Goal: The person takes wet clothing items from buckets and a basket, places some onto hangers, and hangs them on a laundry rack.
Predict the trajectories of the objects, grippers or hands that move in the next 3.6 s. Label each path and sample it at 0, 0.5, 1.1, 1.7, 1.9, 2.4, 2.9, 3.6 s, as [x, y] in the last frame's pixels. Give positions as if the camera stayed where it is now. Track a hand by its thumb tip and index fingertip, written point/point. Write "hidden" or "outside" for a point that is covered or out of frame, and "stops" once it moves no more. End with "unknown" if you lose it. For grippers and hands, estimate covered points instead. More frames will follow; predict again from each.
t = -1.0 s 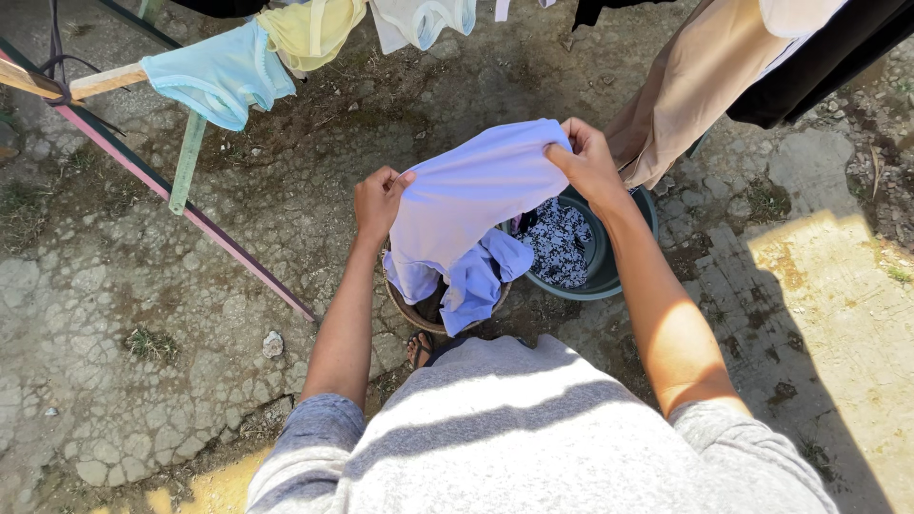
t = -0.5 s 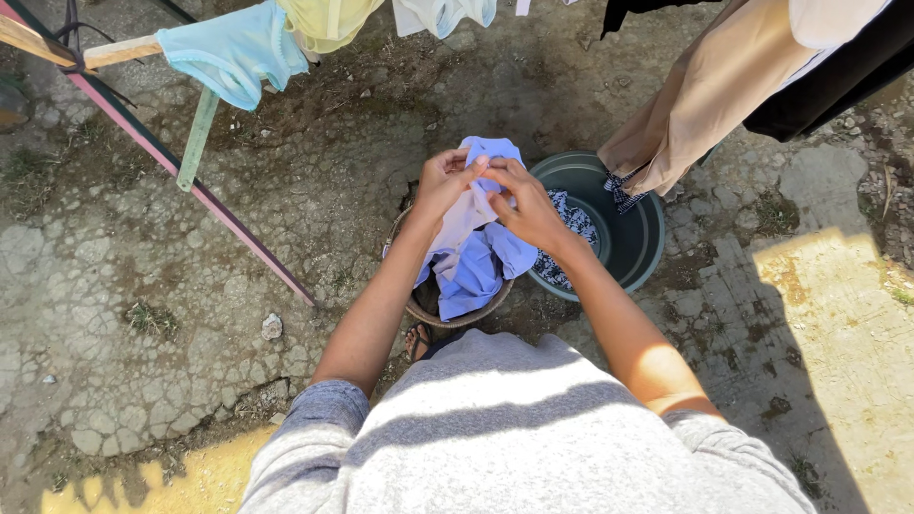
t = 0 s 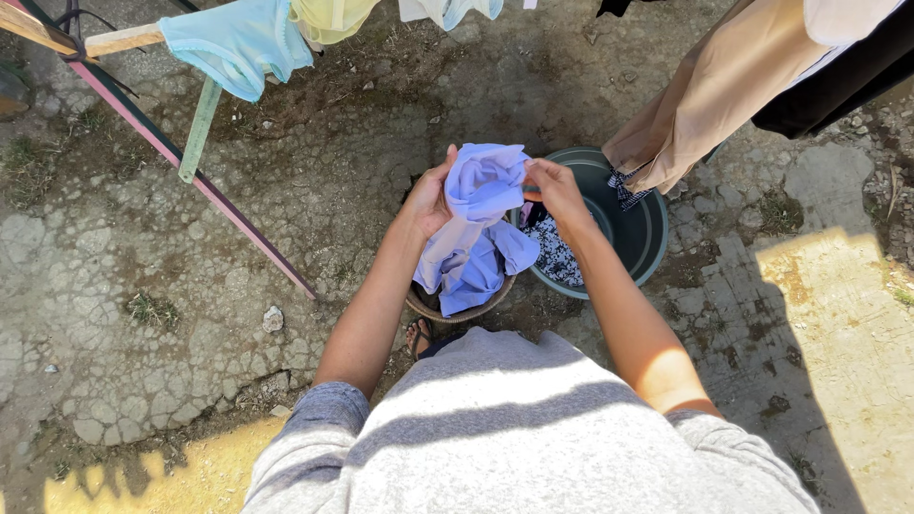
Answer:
lavender collared shirt: [476, 224] [478, 206] [468, 191] [499, 184] [506, 167] [487, 199] [452, 224] [561, 178]
left hand: [453, 149]/[473, 158] [489, 148]/[492, 140] [437, 146]/[441, 146] [421, 209]/[430, 182] [469, 221]/[446, 182] [466, 130]/[455, 156] [422, 140]/[416, 123] [582, 52]/[576, 41]
right hand: [530, 162]/[517, 168] [494, 154]/[508, 146] [609, 118]/[653, 116] [565, 107]/[544, 113] [597, 46]/[568, 47] [556, 144]/[599, 106] [541, 152]/[540, 142] [715, 117]/[710, 105]

